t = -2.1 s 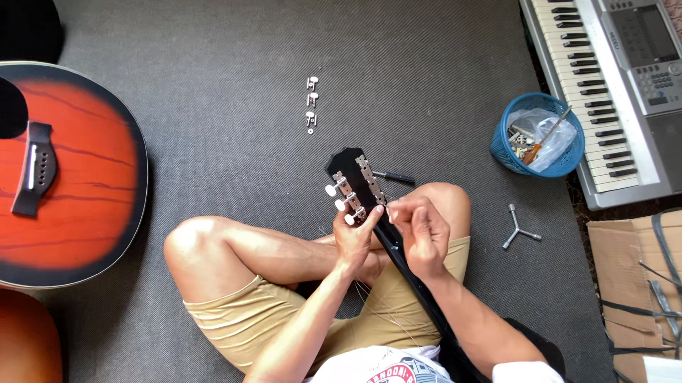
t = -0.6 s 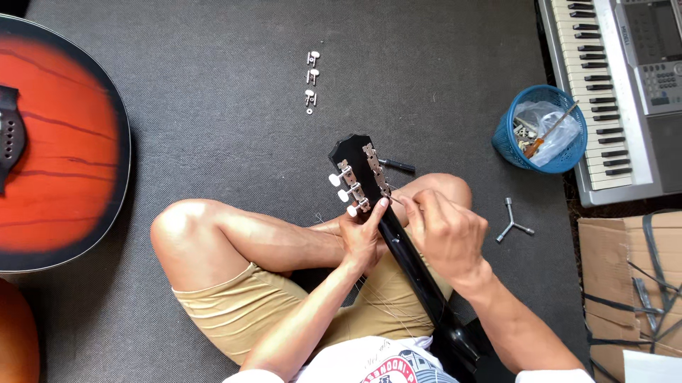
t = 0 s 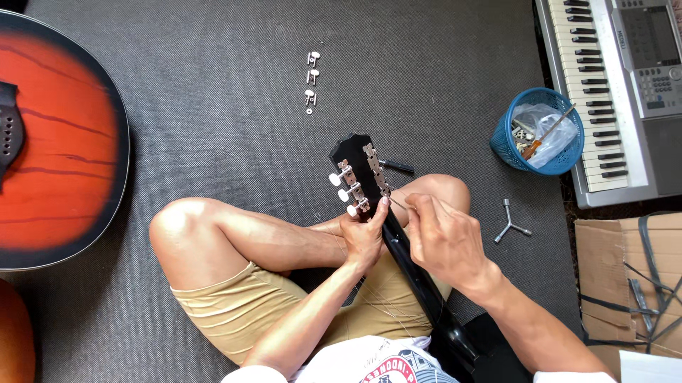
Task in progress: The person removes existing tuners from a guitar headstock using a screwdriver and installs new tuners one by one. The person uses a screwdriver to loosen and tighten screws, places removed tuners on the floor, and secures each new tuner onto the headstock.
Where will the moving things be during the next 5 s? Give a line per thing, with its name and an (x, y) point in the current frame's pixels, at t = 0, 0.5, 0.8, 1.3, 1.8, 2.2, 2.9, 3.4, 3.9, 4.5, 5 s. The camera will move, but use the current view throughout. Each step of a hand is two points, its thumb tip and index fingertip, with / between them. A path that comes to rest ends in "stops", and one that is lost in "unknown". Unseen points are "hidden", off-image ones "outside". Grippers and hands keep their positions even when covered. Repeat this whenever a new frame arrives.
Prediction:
small red-handled screwdriver: (405, 209) (407, 210) (409, 209) (411, 210) (414, 212) (414, 211) (419, 210) stops
left hand: (391, 198)/(384, 197) (390, 198)/(384, 197) (391, 198)/(385, 197) (389, 199)/(383, 198) (369, 243)/(361, 252) (396, 197)/(397, 194) (387, 197)/(388, 191) stops
right hand: (412, 209)/(408, 203) (407, 216)/(408, 200) (412, 218)/(409, 199) (417, 216)/(412, 190) (410, 218)/(414, 186) (420, 215)/(418, 184) (427, 215)/(423, 185) (418, 219)/(426, 183) (424, 218)/(424, 183) (426, 216)/(423, 188) (425, 219)/(421, 191)

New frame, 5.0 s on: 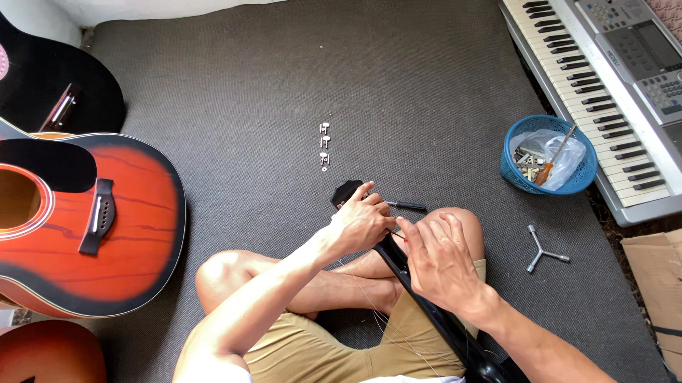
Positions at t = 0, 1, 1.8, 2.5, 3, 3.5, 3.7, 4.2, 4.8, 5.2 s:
small red-handled screwdriver: (402, 237) (403, 237) (399, 235) (400, 234) (400, 236) (400, 236) (403, 235) (403, 236) (442, 205) (449, 213)
right hand: (408, 243)/(398, 218) (409, 244)/(398, 213) (410, 241)/(403, 210) (409, 242)/(398, 215) (404, 245)/(397, 222) (412, 239)/(403, 212) (398, 242)/(403, 207) (407, 240)/(400, 209) (466, 210)/(454, 198) (430, 229)/(427, 227)

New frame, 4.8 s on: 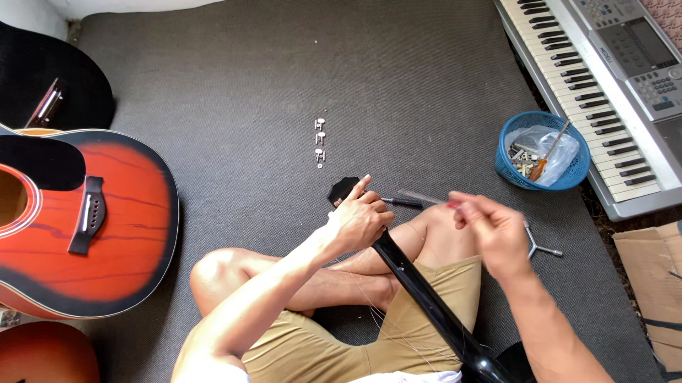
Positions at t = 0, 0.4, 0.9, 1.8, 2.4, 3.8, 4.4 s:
small red-handled screwdriver: (439, 201) (446, 209) (405, 228) (435, 204) hidden (440, 176) (439, 176)
metal tuner mounting plate: hidden hidden hidden (365, 205) (297, 205) (309, 137) (307, 131)
left hand: (385, 229)/(382, 224) (389, 227)/(382, 220) (389, 221)/(383, 215) (346, 221)/(346, 218) (298, 192)/(298, 192) (312, 130)/(311, 128) (303, 133)/(302, 132)
right hand: (464, 206)/(451, 194) (427, 225)/(424, 223) (380, 229)/(385, 219) (383, 223)/(383, 215) (411, 187)/(409, 174) (436, 172)/(435, 176) (435, 173)/(434, 178)

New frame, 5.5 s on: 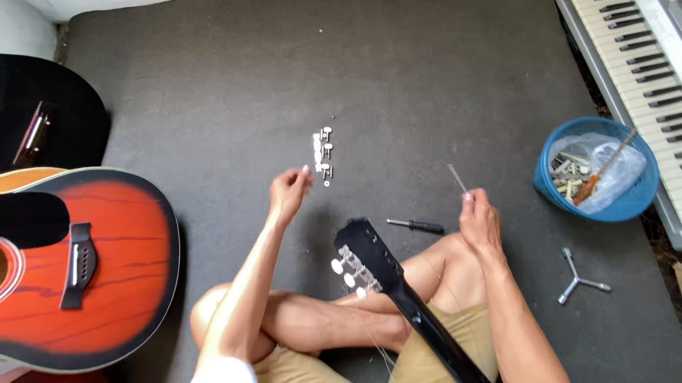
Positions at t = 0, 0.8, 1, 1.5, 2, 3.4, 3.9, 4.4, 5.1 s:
black guitar: (422, 321) (430, 332) (430, 331) (427, 332) (433, 339) (436, 325) stops
small red-handled screwdriver: (462, 187) (479, 193) (480, 193) (484, 205) stops
black-handled screwdriver: (417, 226) (417, 226) (417, 226) (416, 229) (414, 223) (368, 292) (363, 291) (356, 295) (347, 295)
left hand: (307, 168)/(313, 177) (358, 265)/(352, 253) (348, 266)/(348, 256) (350, 272)/(347, 262) (366, 293)/(351, 259) (345, 263)/(349, 257) (344, 264)/(347, 260) (344, 264)/(349, 259) (352, 258)/(354, 257)
right hand: (470, 197)/(466, 198) (483, 204)/(483, 204) (477, 199)/(485, 195) (430, 245)/(433, 233) (429, 233)/(429, 228) (410, 309)/(377, 319) (400, 306)/(371, 316) (385, 316)/(356, 324) (379, 318)/(354, 340)

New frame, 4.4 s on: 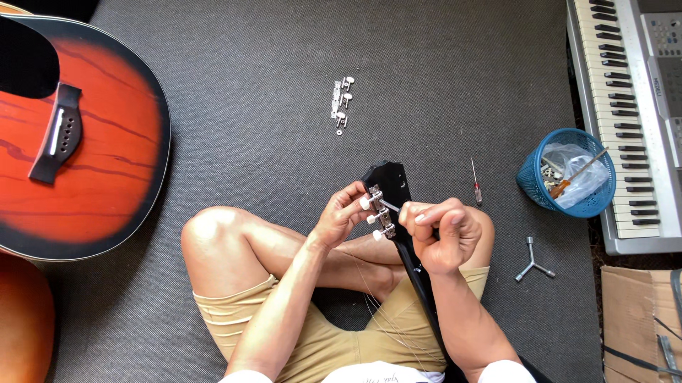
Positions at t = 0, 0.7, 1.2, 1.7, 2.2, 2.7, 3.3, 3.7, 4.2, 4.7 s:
black guitar: (420, 277) (415, 278) (414, 278) (420, 280) (420, 281) (421, 284) (421, 284) (421, 287) (421, 287) (421, 292)
black-handled screwdriver: (402, 211) (385, 209) (377, 210) (371, 212) (382, 218) (386, 227) (376, 229) (375, 232) (383, 230) (389, 233)
left hand: (368, 196)/(371, 194) (371, 195)/(373, 195) (370, 194)/(371, 194) (369, 195)/(371, 195) (369, 197)/(371, 194) (369, 198)/(370, 194) (369, 196)/(371, 193) (371, 195)/(372, 193) (364, 196)/(368, 190) (365, 213)/(368, 192)
right hand: (461, 213)/(420, 223) (456, 213)/(412, 240) (444, 208)/(414, 240) (412, 217)/(404, 250) (388, 216)/(398, 215) (386, 218)/(405, 223) (385, 223)/(391, 223) (391, 231)/(388, 217) (396, 228)/(391, 212) (388, 240)/(391, 210)

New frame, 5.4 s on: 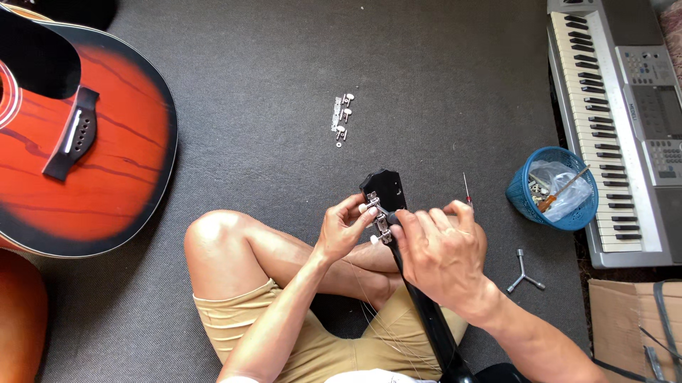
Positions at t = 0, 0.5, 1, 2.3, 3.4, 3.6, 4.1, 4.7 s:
right hand: (397, 227)/(395, 213) (401, 230)/(396, 206) (402, 227)/(396, 201) (402, 226)/(397, 197) (397, 231)/(392, 197) (401, 225)/(395, 191) (400, 227)/(406, 186) (404, 229)/(399, 199)

